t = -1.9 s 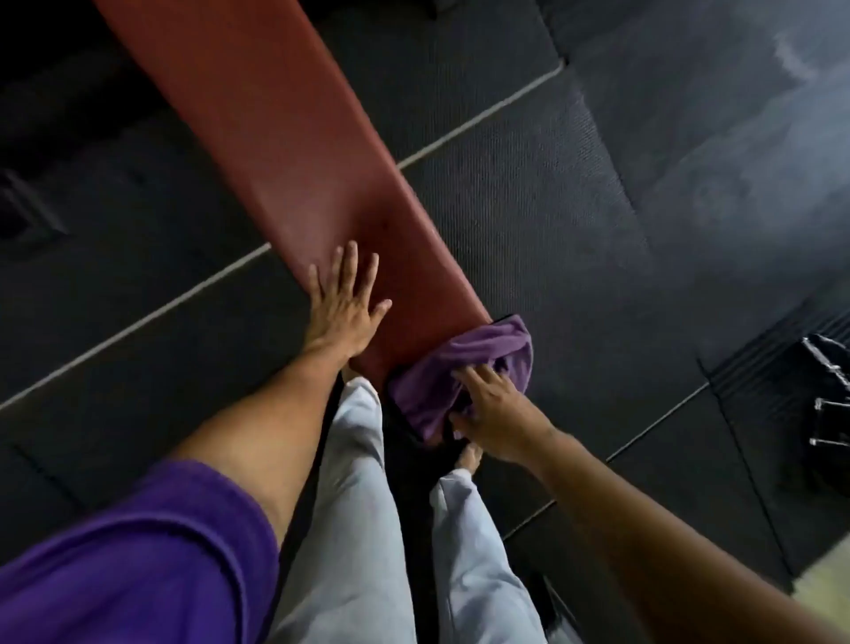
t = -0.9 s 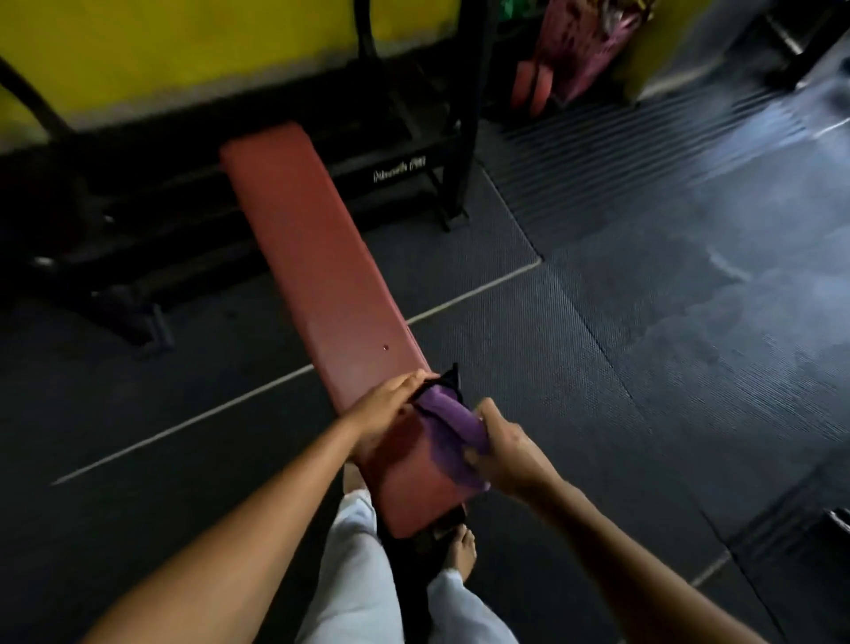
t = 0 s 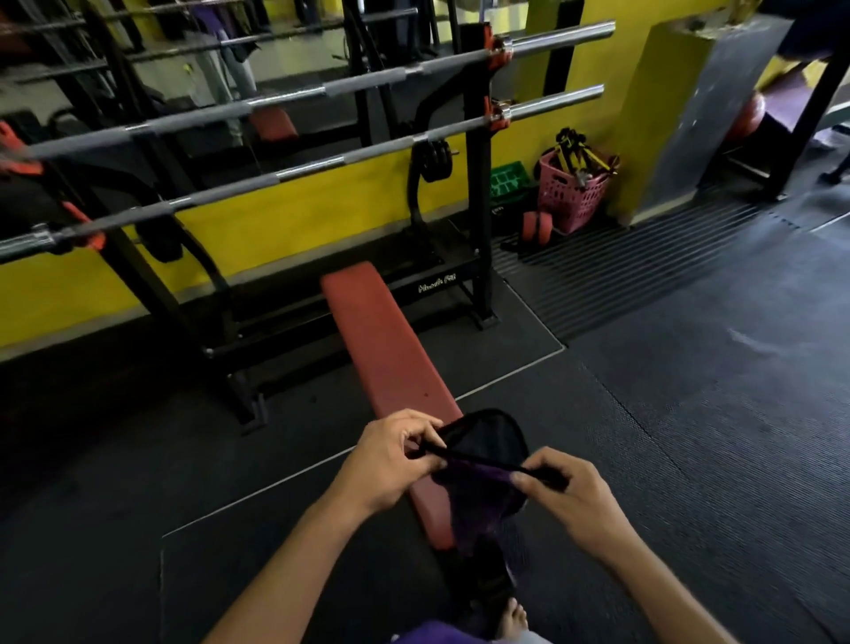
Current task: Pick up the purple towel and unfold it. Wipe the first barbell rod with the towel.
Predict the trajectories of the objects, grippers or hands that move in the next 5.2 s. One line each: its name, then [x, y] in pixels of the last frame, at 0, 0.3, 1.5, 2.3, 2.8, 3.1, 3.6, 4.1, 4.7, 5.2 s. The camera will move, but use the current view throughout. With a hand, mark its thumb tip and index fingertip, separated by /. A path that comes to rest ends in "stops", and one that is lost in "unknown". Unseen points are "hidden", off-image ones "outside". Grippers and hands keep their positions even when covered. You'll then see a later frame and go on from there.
purple towel with black trim: [479, 478] [468, 508] [739, 409] [666, 226] [642, 178] [622, 172] [619, 10] [595, 31] [598, 59] [609, 67]
left hand: [438, 465]/[440, 456] [421, 485]/[413, 477] [678, 370]/[689, 351] [655, 228]/[649, 212] [627, 167]/[602, 157] [607, 167]/[602, 160] [589, 52]/[584, 29] [571, 17]/[577, 9] [584, 33]/[582, 26] [600, 55]/[593, 63]
right hand: [509, 484]/[521, 490] [494, 487]/[499, 488] [765, 390]/[781, 386] [692, 215]/[672, 226] [655, 180]/[646, 167] [629, 167]/[623, 153] [630, 49]/[648, 7] [617, 23]/outside [618, 40]/[604, 40] [617, 58]/[614, 53]

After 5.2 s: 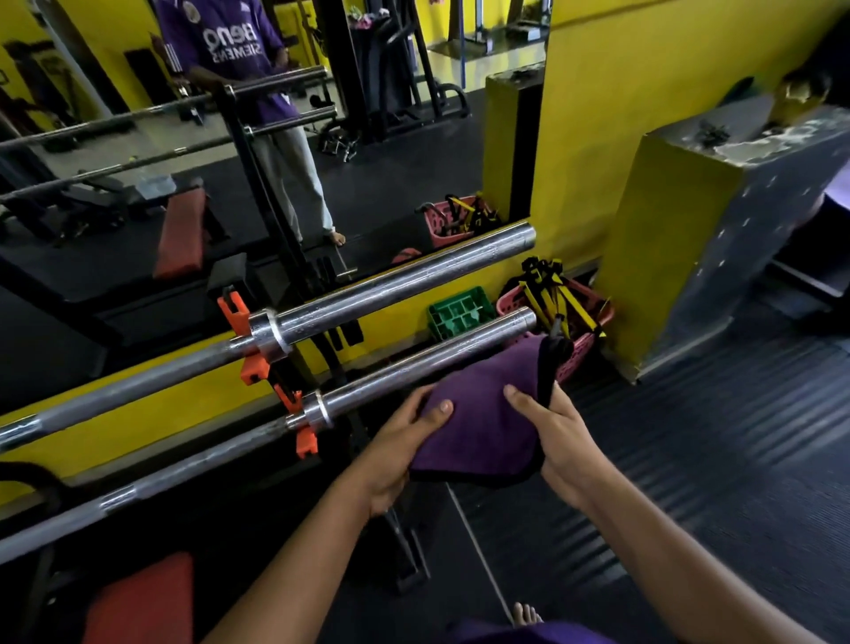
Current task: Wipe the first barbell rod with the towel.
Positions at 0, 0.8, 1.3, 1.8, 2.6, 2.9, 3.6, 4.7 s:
purple towel with black trim: [486, 414] [568, 344] [524, 241] [454, 245] [508, 233] [452, 243] [439, 250] [417, 264]
left hand: [454, 400]/[456, 382] [398, 293]/[397, 250] [394, 295]/[409, 253] [396, 293]/[409, 251] [394, 297]/[408, 254] [394, 297]/[407, 249] [288, 315]/[287, 274] [286, 317]/[286, 272]
right hand: [503, 395]/[503, 368] [592, 302]/[581, 300] [515, 220]/[529, 205] [460, 258]/[470, 243] [500, 222]/[511, 228] [449, 228]/[461, 229] [431, 233]/[447, 242] [387, 251]/[420, 255]

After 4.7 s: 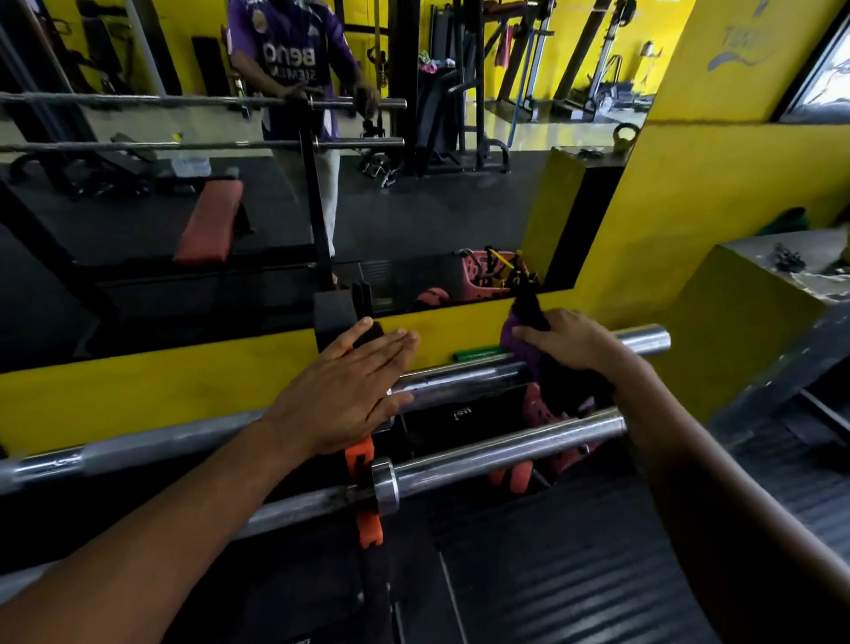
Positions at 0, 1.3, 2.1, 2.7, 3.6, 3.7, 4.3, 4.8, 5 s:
purple towel with black trim: [538, 348] [472, 367] [453, 355] [449, 466] [469, 540] [492, 543] [552, 395] [573, 344] [593, 338]
left hand: [408, 390]/[411, 333] [346, 407]/[379, 371] [344, 409]/[377, 371] [434, 415]/[464, 335] [527, 554]/[558, 478] [517, 574]/[572, 511] [497, 409]/[541, 361] [495, 407]/[534, 365] [492, 403]/[534, 364]
right hand: [511, 328]/[537, 336] [478, 355]/[490, 352] [437, 365]/[457, 354] [492, 427]/[471, 418] [552, 503]/[507, 464] [572, 514]/[535, 475] unknown

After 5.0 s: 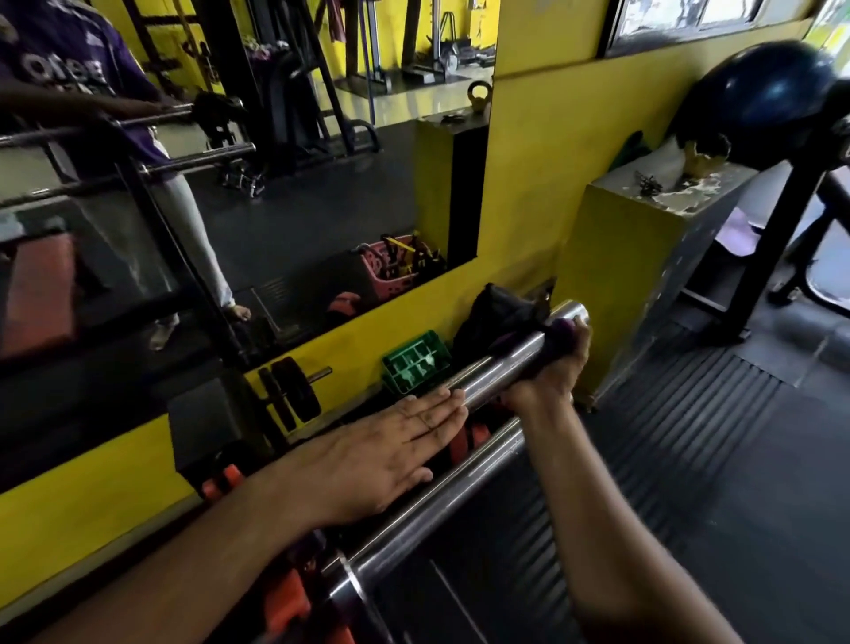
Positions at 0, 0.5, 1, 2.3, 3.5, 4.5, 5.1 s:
purple towel with black trim: [515, 332] [522, 332] [516, 373] [376, 469] [354, 585] [384, 627] outside
left hand: [435, 462]/[466, 400] [409, 449]/[466, 404] [395, 465]/[412, 380] [246, 553]/[281, 487] [163, 596]/[198, 520] outside/[208, 558] outside/[207, 559]
right hand: [582, 313]/[541, 312] [554, 304]/[532, 319] [524, 337]/[500, 342] [341, 452]/[351, 446] [341, 560]/[371, 523] [365, 572]/[338, 548] unknown

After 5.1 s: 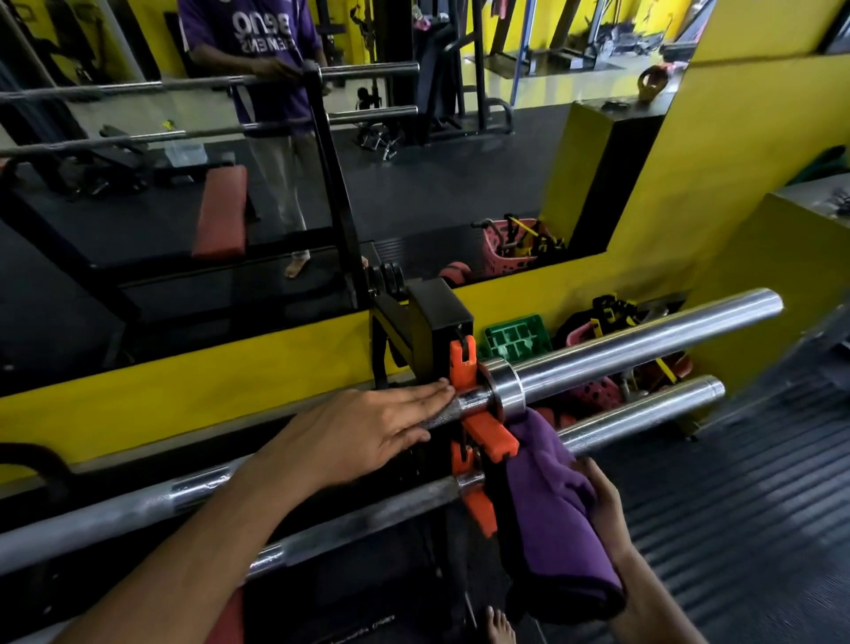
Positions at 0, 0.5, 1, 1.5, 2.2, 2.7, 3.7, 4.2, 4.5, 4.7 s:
purple towel with black trim: [540, 489] [523, 481] [452, 445] [415, 465] [259, 480] [342, 614] [431, 432] [413, 410] [328, 444] [273, 446]
left hand: [433, 436]/[465, 389] [386, 435]/[424, 390] [275, 479]/[318, 427] [210, 486]/[240, 421] [167, 505]/[199, 428] [304, 538]/[319, 461] [203, 494]/[222, 442] [135, 527]/[190, 441] [128, 532]/[187, 452] [108, 540]/[165, 461]

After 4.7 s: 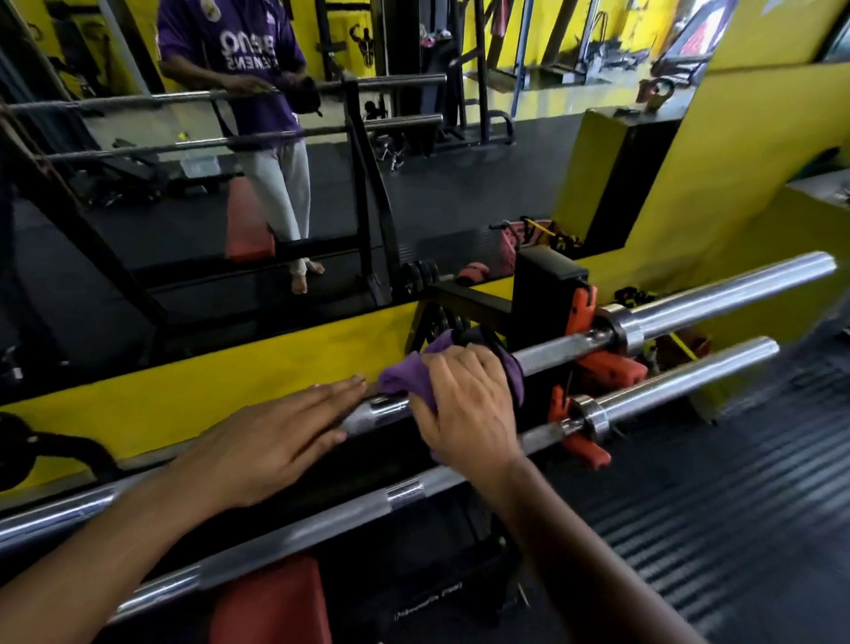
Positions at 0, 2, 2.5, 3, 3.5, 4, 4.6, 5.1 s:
purple towel with black trim: [445, 372] [517, 378] [492, 419] [465, 463] [400, 393] [277, 454] [249, 458] [306, 444]
left hand: [345, 435]/[370, 379] [329, 441]/[374, 399] unknown
right hand: [412, 393]/[427, 372] [550, 377]/[534, 379] unknown

